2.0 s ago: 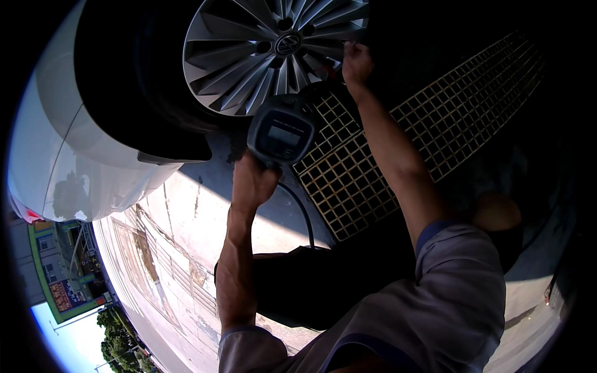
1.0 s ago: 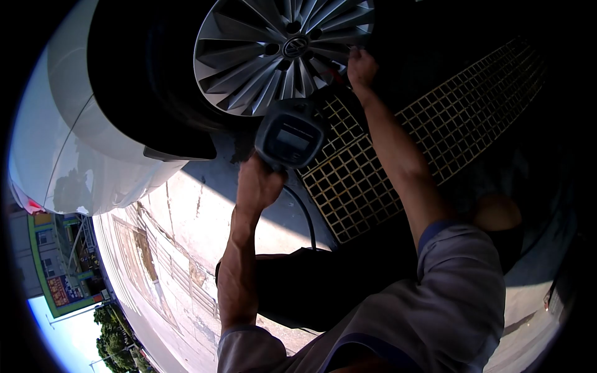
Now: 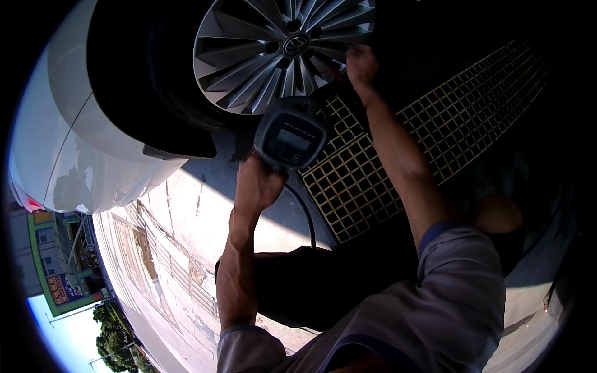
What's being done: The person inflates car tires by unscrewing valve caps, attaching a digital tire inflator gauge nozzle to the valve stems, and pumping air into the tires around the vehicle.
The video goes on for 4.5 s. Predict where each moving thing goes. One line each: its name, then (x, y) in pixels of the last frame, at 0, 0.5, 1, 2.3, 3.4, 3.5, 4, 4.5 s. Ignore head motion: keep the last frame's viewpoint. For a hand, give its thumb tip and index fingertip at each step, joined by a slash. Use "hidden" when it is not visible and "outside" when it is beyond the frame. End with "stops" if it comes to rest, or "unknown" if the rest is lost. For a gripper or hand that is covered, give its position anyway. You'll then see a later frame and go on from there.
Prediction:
digital tire inflator gauge with hose: (291, 135) (292, 135) (294, 137) (297, 136) (295, 135) (295, 137) (297, 137) (292, 181)
left hand: (280, 171)/(278, 150) (282, 170)/(280, 150) (282, 169)/(280, 150) (285, 166)/(281, 147) (284, 165)/(279, 149) (283, 164)/(279, 149) (284, 167)/(280, 150) (271, 201)/(261, 158)

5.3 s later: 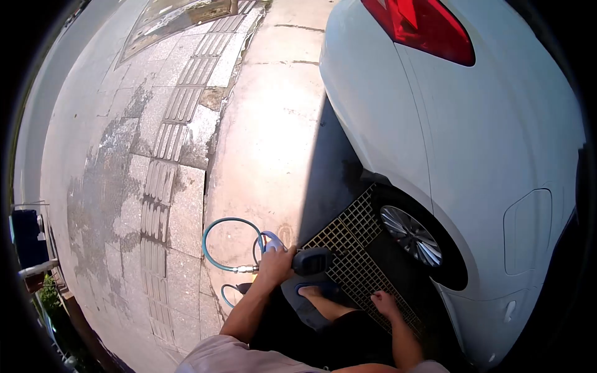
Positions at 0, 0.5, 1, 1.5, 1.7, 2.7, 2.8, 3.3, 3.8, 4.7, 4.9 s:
digital tire inflator gauge with hose: (312, 261) (165, 241) (132, 134) (122, 60) (130, 32) outside outside outside hidden outside outside
left hand: (291, 272)/(292, 251) (167, 275)/(170, 269) (164, 129)/(166, 134) (141, 54)/(140, 59) (142, 34)/(141, 38) outside outside unknown
right hand: (373, 297)/(376, 295) (384, 337)/(379, 341) (351, 182)/(349, 191) (247, 61)/(247, 69) (225, 50)/(226, 57) outside outside outside outside outside outside

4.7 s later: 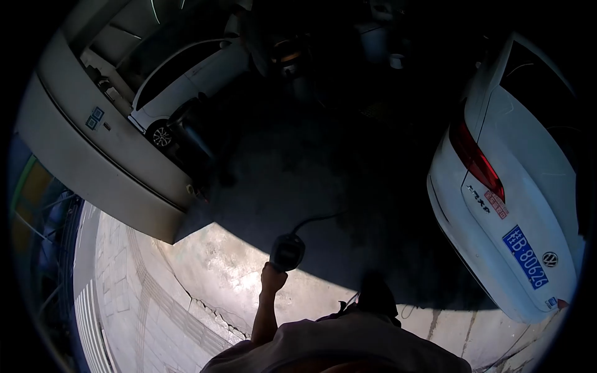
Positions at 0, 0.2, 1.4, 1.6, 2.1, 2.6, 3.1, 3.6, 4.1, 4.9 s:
digital tire inflator gauge with hose: (287, 253) (282, 212) (335, 65) (340, 58) (367, 31) (396, 34) (410, 53) (421, 62) (439, 96) (424, 83)
left hand: (280, 273)/(278, 266) (278, 230)/(274, 225) (326, 67)/(329, 60) (331, 59)/(336, 52) (359, 30)/(367, 25) (390, 33)/(396, 30) (413, 41)/(421, 41) (425, 51)/(433, 53) (441, 89)/(448, 89) (434, 83)/(439, 86)
right hand: (402, 302)/(399, 307) (402, 234)/(399, 240) (400, 117)/(396, 122) (399, 103)/(395, 107) (409, 96)/(404, 100) (429, 88)/(424, 91) (422, 76)/(421, 76) (403, 91)/(402, 91) (419, 110)/(419, 109) (414, 87)/(413, 90)

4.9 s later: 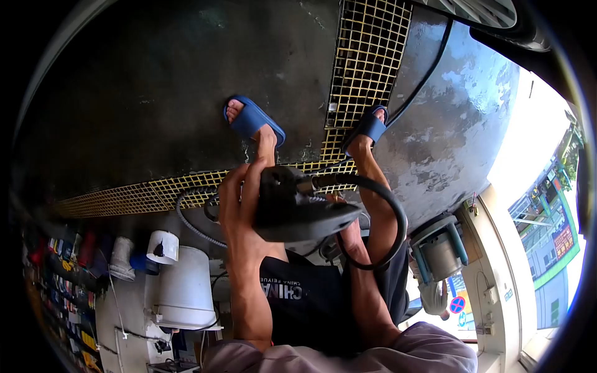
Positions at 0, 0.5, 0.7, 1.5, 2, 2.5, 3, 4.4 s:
digital tire inflator gauge with hose: (300, 210) (284, 93) (272, 59) (354, 9) (371, 5) (364, 0) (362, 1) (349, 1)
left hand: (277, 197)/(261, 162) (257, 94)/(247, 54) (240, 68)/(245, 24) (309, 14)/outside (330, 17)/outside (322, 16)/outside (319, 20)/outside (305, 20)/(304, 1)
right hand: (331, 206)/(328, 195) (320, 48)/(316, 43) (347, 27)/(343, 21) (502, 19)/(486, 7) (501, 23)/(493, 16) (502, 28)/(493, 17) (503, 30)/(494, 19) (495, 20)/(485, 4)

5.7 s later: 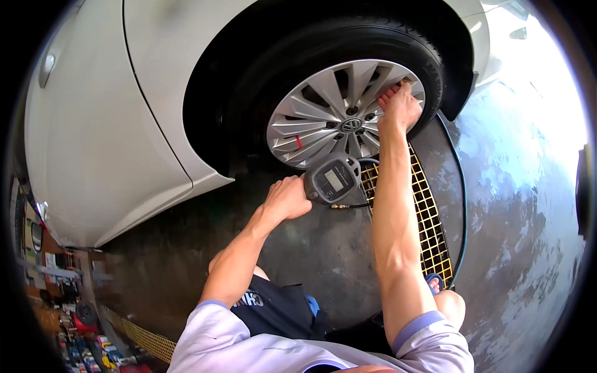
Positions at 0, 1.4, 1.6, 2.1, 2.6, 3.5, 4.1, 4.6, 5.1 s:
digital tire inflator gauge with hose: (332, 178) (334, 180) (334, 180) (334, 180) (332, 177) (328, 173) (343, 287) (334, 252) (312, 179)
small tire valve cap: (403, 83) (400, 82) (400, 83) (401, 83) (402, 82) (399, 116) hidden hidden hidden
right hand: (407, 81)/(390, 85) (401, 84)/(397, 86) (402, 85)/(400, 85) (402, 82)/(397, 86) (406, 86)/(398, 87) (401, 118)/(399, 112) (399, 186)/(395, 194) (471, 134)/(463, 131) (427, 102)/(424, 93)

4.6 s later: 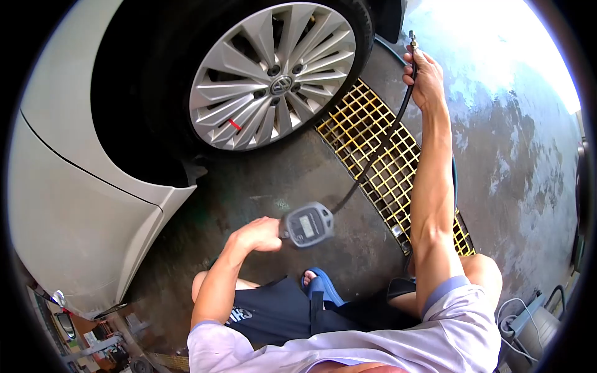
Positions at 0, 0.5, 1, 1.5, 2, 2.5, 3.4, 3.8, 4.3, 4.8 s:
digital tire inflator gauge with hose: (308, 225) (254, 158) (262, 155) (270, 152) (272, 158) (267, 156) (277, 158) (283, 160) stops
left hand: (272, 244)/(274, 236) (249, 197)/(245, 179) (258, 194)/(256, 177) (272, 191)/(272, 170) (272, 194)/(270, 173) (269, 190)/(264, 168) (275, 189)/(269, 177) (280, 188)/(275, 177) stops
right hand: (418, 47)/(408, 46) (347, 27)/(343, 20) (317, 36)/(330, 37) (313, 33)/(326, 37) (308, 31)/(323, 33) (311, 21)/(323, 17) (312, 19)/(321, 23) stops

